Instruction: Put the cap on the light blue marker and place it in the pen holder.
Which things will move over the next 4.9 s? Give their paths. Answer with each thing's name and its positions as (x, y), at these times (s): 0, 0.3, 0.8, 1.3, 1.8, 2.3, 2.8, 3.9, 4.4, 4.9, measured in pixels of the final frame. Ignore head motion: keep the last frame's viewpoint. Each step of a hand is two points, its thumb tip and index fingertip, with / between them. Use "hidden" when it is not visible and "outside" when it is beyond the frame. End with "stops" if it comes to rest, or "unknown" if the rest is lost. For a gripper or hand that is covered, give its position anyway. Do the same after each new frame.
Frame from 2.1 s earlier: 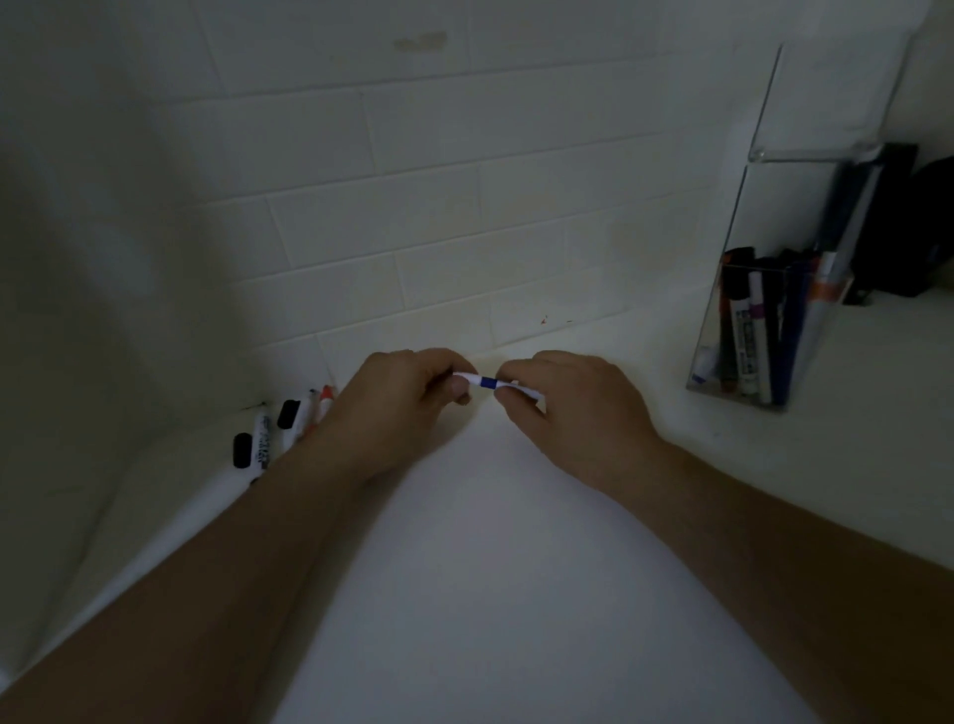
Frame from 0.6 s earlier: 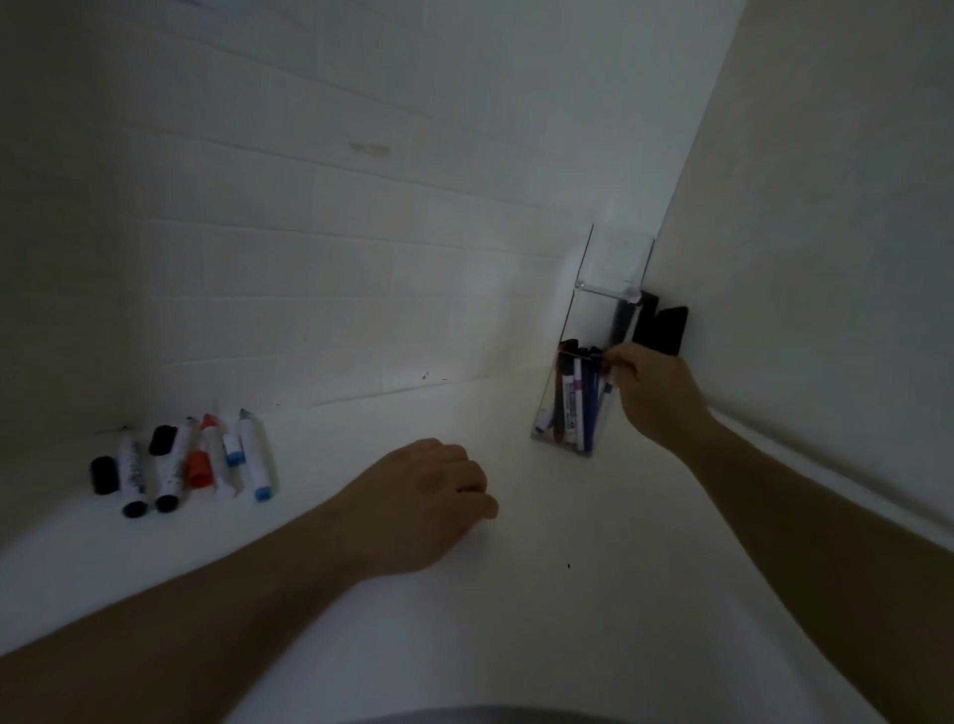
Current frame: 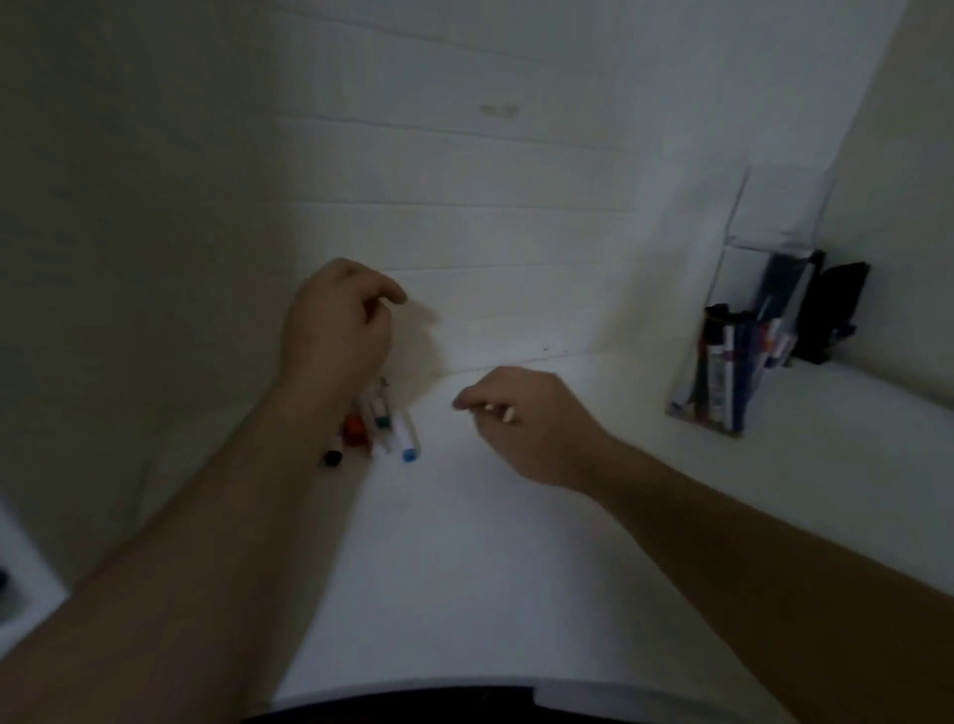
light blue marker with white barrel: (402, 431) (394, 412) (529, 377) (530, 370) (528, 365) (516, 386) (520, 395) (620, 272) (767, 271) (754, 317)
white cap with light blue end: (382, 413) (382, 413) (387, 416) (393, 419) (450, 376) (444, 362) (471, 377) (626, 331) hidden hidden
left hand: (369, 308)/(400, 299) (345, 337)/(381, 332) (402, 429)/(410, 396) (430, 398)/(411, 383) (446, 372)/(456, 371) (438, 373)/(452, 363) (463, 386)/(479, 376) (562, 419)/(578, 380) (599, 475)/(633, 460) (609, 490)/(636, 482)
right hand: (480, 412)/(457, 402) (394, 428)/(405, 427) (528, 407)/(551, 409) (527, 399)/(551, 406) (518, 389)/(546, 392) (510, 387)/(500, 365) (510, 393)/(503, 374) (617, 274)/(616, 279) (766, 280)/(778, 224) (786, 318)/(763, 285)

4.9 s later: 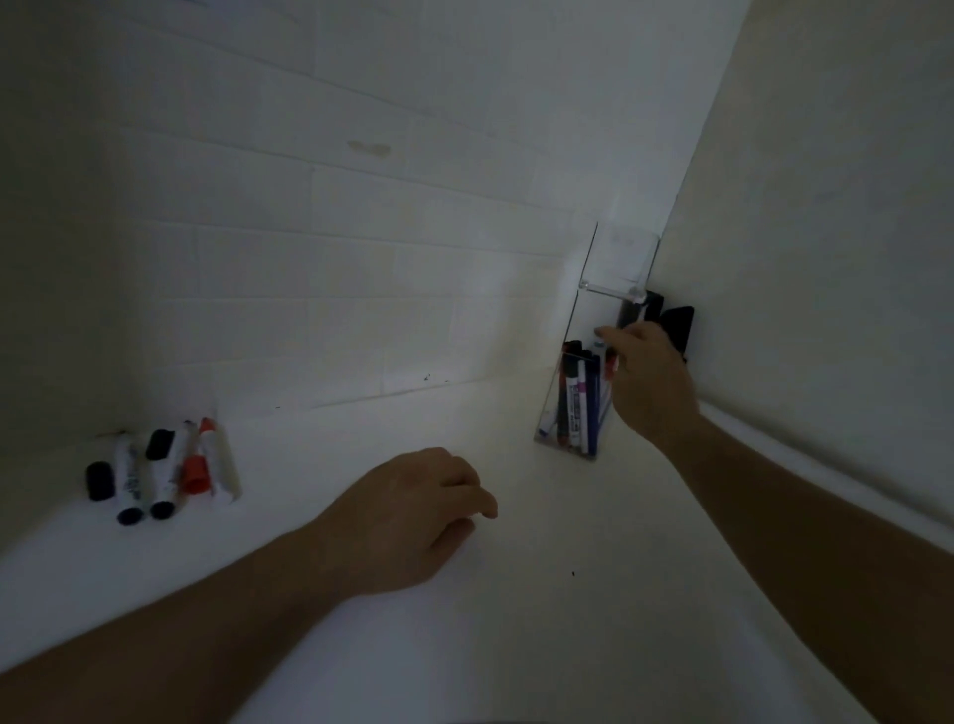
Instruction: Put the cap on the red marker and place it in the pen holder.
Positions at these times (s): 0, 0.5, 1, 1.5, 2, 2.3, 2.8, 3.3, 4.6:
red marker with white barrel: (216, 458) (216, 458) (235, 453) (390, 403) (381, 400) (377, 413) (372, 420) (404, 411) hidden
red marker cap: (195, 475) (195, 475) (195, 475) (261, 457) (297, 395) (310, 403) (338, 415) (374, 398) hidden
left hand: (468, 521)/(494, 511) (246, 324)/(255, 329) (206, 409)/(204, 409) (271, 466)/(283, 441) (293, 419)/(303, 403) (304, 422)/(316, 406) (336, 415)/(331, 422) (383, 410)/(380, 413) (405, 453)/(417, 448)
right hand: (623, 355)/(606, 325) (313, 455)/(300, 425) (233, 472)/(269, 479) (387, 415)/(412, 422) (385, 405)/(374, 392) (372, 412)/(366, 401) (365, 418)/(362, 415) (391, 415)/(384, 404) (525, 400)/(506, 364)

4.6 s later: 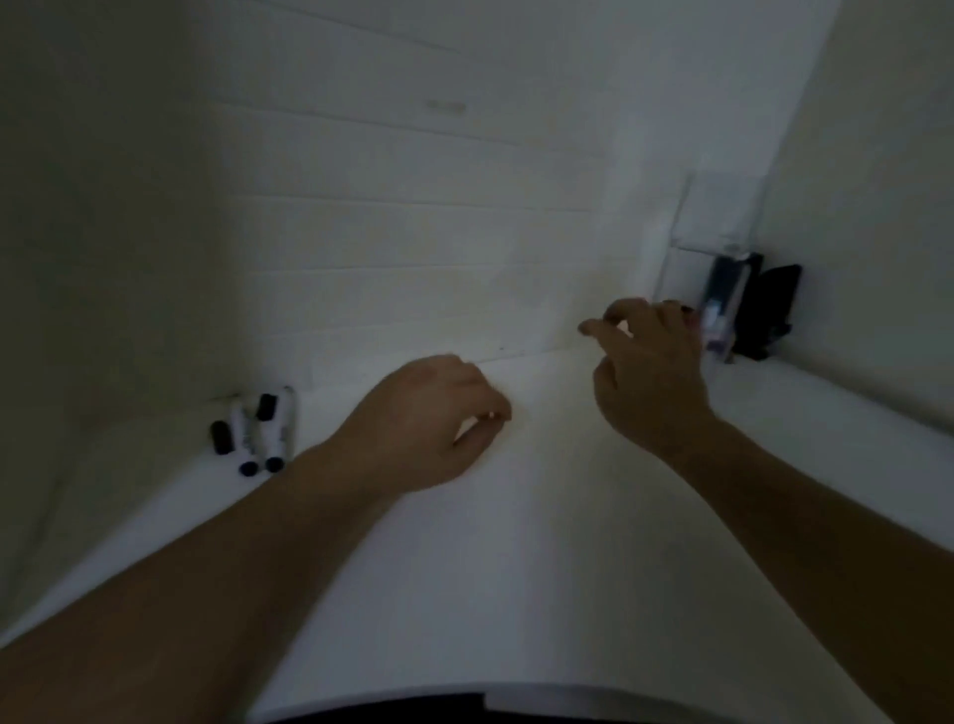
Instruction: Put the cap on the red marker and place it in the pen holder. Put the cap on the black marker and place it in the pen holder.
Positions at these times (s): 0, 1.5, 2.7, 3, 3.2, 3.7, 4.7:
black marker with white barrel: (279, 430) (459, 343) (439, 374) (433, 380) (438, 381) (547, 296) hidden
black marker cap: (267, 406) (379, 365) (395, 361) (396, 371) (402, 373) (525, 262) hidden
left hand: (494, 418)/(504, 413) (369, 383)/(386, 359) (385, 359)/(402, 362) (390, 356)/(390, 375) (399, 358)/(402, 373) (501, 430)/(511, 369) (513, 456)/(536, 451)
right hand: (614, 366)/(592, 329) (456, 368)/(468, 355) (421, 370)/(428, 374) (414, 376)/(428, 383) (419, 375)/(433, 385) (530, 282)/(525, 257) (690, 332)/(664, 309)

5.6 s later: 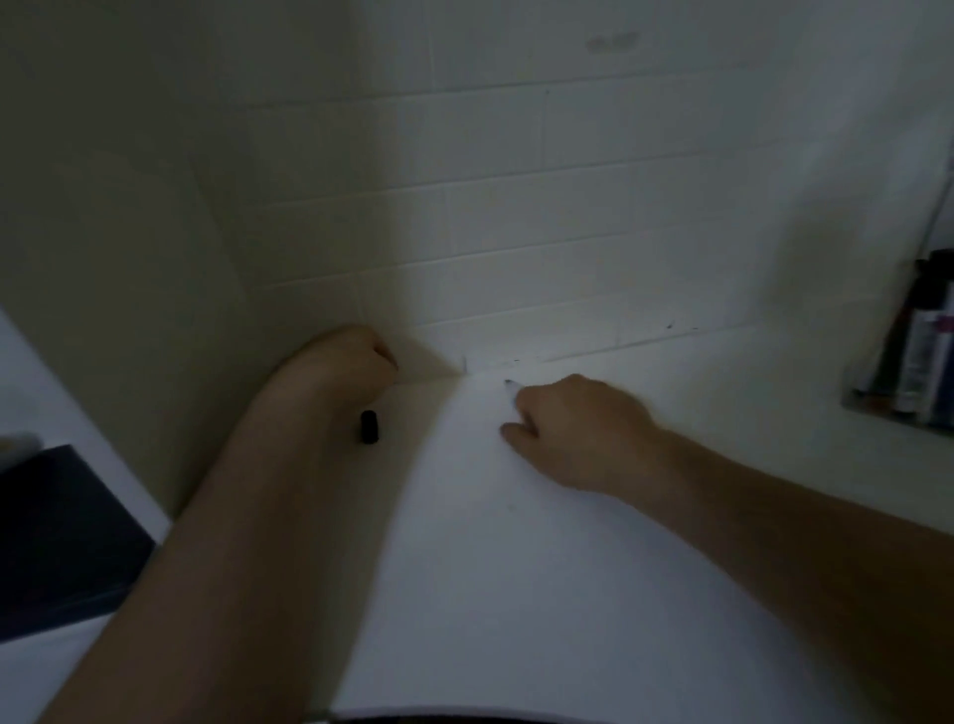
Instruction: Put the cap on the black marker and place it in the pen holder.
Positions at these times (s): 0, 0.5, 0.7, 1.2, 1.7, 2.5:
black marker with printed white barrel: (520, 402) (668, 346) (702, 326) (678, 363) (662, 388) (747, 307)
black marker cap: (368, 427) (460, 394) (576, 371) (597, 370) (602, 376) (723, 270)
left hand: (389, 376)/(395, 382) (478, 412)/(499, 393) (578, 374)/(619, 352) (601, 391)/(612, 365) (611, 391)/(632, 370) (703, 372)/(689, 323)
right hand: (503, 414)/(514, 399) (669, 361)/(673, 355) (708, 349)/(699, 308) (667, 364)/(667, 356) (653, 381)/(650, 384) (746, 291)/(729, 216)

